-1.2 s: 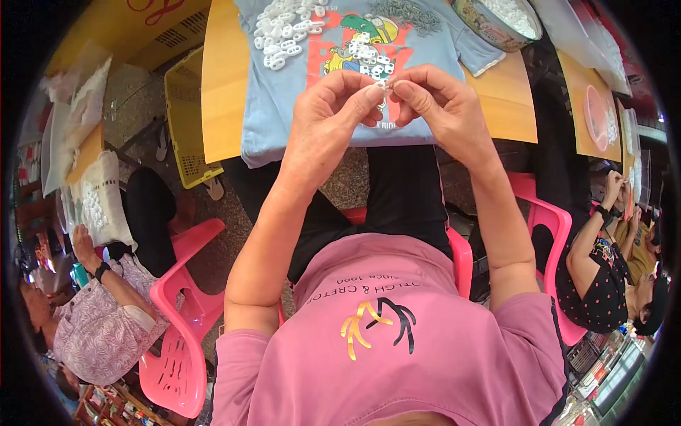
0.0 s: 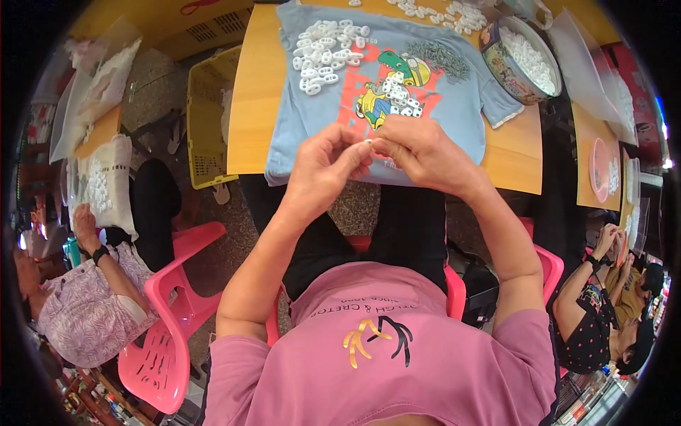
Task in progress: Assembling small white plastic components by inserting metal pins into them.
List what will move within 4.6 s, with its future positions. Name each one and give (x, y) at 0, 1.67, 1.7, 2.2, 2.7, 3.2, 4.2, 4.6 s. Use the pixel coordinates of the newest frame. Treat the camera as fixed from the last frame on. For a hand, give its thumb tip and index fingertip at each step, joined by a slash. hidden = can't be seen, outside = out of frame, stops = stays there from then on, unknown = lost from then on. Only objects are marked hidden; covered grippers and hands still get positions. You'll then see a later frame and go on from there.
small white plastic insert: (368, 141) (363, 120) (363, 121) (371, 127) (379, 136) (383, 137) (383, 141) (360, 142)
white oval plastic shell: hidden (382, 104) (382, 106) (384, 114) (406, 119) (400, 126) (388, 134) (364, 136)
left hand: (368, 146)/(365, 148) (363, 128)/(363, 119) (363, 127)/(363, 120) (371, 135)/(369, 128) (378, 140)/(377, 136) (384, 142)/(381, 141) (382, 145)/(381, 145) (361, 146)/(361, 146)
right hand: (382, 144)/(387, 143) (398, 107)/(383, 95) (398, 108)/(383, 96) (394, 114)/(385, 97) (414, 121)/(404, 98) (415, 128)/(401, 114) (400, 141)/(393, 127) (373, 142)/(366, 134)

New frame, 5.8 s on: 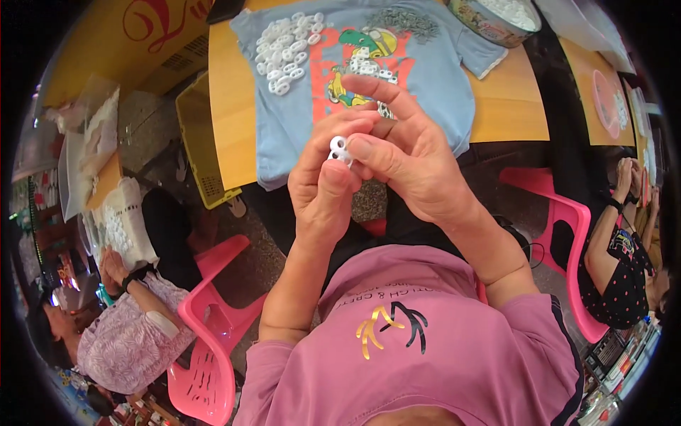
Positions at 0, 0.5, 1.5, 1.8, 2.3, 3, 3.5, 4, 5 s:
small white plastic insert: hidden hidden hidden hidden hidden (382, 57) (382, 70) (389, 82) (389, 92)
small metal pin: hidden hidden hidden hidden (397, 40) (405, 48) (412, 43) (391, 77) (409, 86)
left hand: (331, 166)/(364, 122) (333, 191)/(364, 139) (194, 138)/(174, 130) (294, 114)/(288, 95) (360, 69)/(359, 62) (384, 64)/(381, 58) (381, 75)/(387, 63) (395, 85)/(395, 79) (389, 98)/(386, 93)
right hand: (359, 147)/(347, 83) (356, 160)/(353, 78) (419, 39)/(421, 34) (401, 34)/(407, 32) (405, 41)/(408, 34) (415, 47)/(408, 43) (416, 46)/(410, 39) (401, 76)/(396, 66) (424, 85)/(407, 79)

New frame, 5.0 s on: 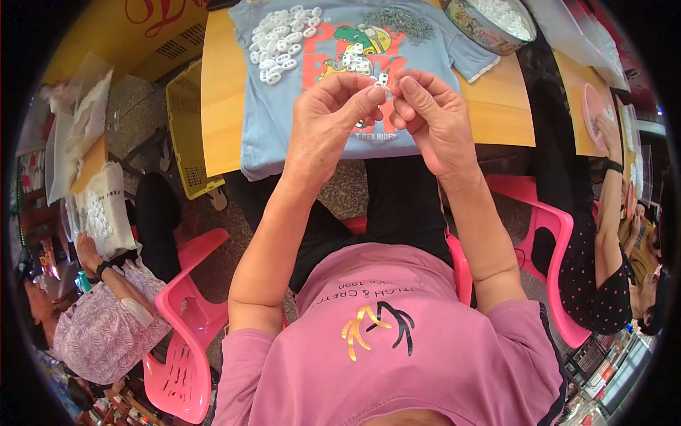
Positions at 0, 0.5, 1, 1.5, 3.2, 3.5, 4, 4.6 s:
small white plastic insert: (380, 85) (385, 88) (383, 91) (373, 95) (315, 114) (277, 111) (276, 105) (315, 91)
small metal pin: (400, 81) (393, 91) (389, 93) (382, 98) hidden hidden hidden hidden
white oval plastic shell: hidden hidden hidden hidden hidden (287, 60) (302, 63) (335, 81)
left hand: (379, 90)/(377, 86) (385, 92)/(382, 91) (385, 96)/(380, 95) (375, 97)/(374, 96) (319, 121)/(318, 119) (273, 116)/(276, 113) (277, 109)/(279, 108) (314, 95)/(314, 94)
right hand: (415, 80)/(398, 75) (407, 86)/(392, 84) (398, 92)/(392, 88) (393, 95)/(384, 90) (331, 104)/(335, 106) (297, 61)/(301, 49) (309, 67)/(314, 63) (351, 78)/(336, 72)

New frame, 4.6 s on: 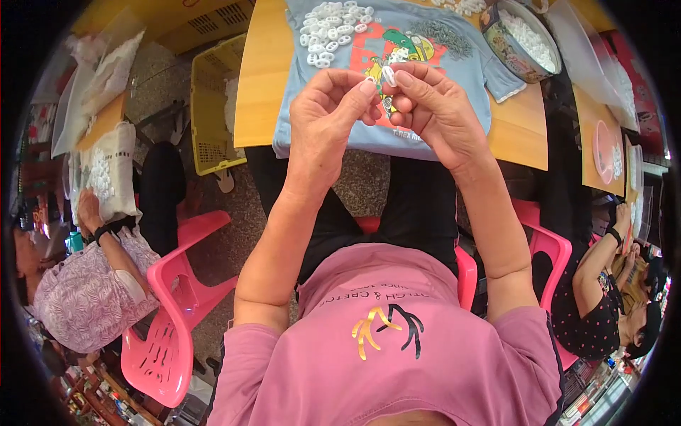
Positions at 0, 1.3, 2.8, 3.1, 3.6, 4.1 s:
white oval plastic shell: (388, 76) (388, 79) (343, 118) (323, 109) (211, 83) hidden
left hand: (370, 83)/(367, 83) (375, 92)/(373, 92) (338, 122)/(368, 111) (321, 114)/(346, 105) (212, 84)/(199, 76) (335, 83)/(335, 66)
right hand: (405, 75)/(389, 67) (401, 85)/(394, 72) (365, 118)/(362, 63) (341, 111)/(342, 64) (423, 55)/(422, 51) (412, 55)/(413, 49)

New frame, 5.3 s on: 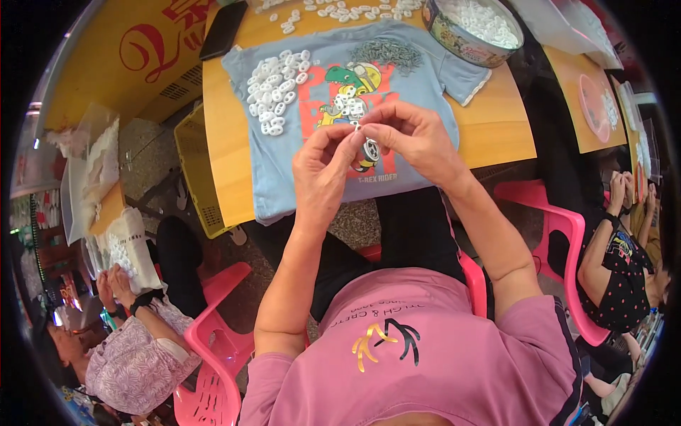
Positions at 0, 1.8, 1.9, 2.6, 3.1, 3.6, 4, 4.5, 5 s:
small white plastic insert: (358, 127) (358, 128) (361, 129) (360, 135) (360, 136) (361, 136) (361, 136) (359, 135) (362, 142)
small metal pin: hidden hidden hidden hidden hidden hidden (401, 89) (413, 86) (367, 138)
right hand: (371, 129)/(364, 124) (385, 97)/(375, 92) (379, 112)/(367, 108) (409, 89)/(400, 81) (412, 88)/(405, 76) (416, 90)/(407, 72) (414, 90)/(411, 82) (415, 92)/(415, 84) (376, 138)/(365, 132)

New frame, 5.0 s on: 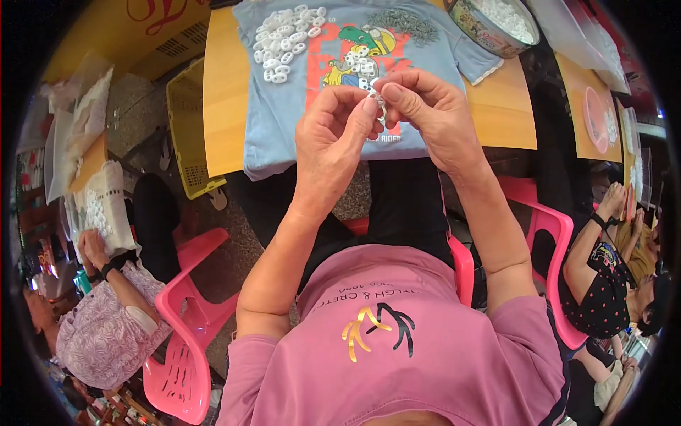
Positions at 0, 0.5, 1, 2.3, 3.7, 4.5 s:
small white plastic insert: (373, 95) (373, 98) (372, 96) (349, 115) (328, 102) (359, 99)
white oval plastic shell: hidden hidden hidden hidden (344, 102) (373, 84)
left hand: (372, 101)/(371, 101) (375, 102)/(373, 102) (375, 103)/(371, 106) (348, 124)/(342, 124) (330, 111)/(330, 101) (359, 103)/(356, 105)
right hand: (390, 92)/(378, 86) (390, 89)/(380, 89) (386, 96)/(377, 94) (355, 111)/(362, 116) (359, 89)/(351, 83) (391, 82)/(387, 78)

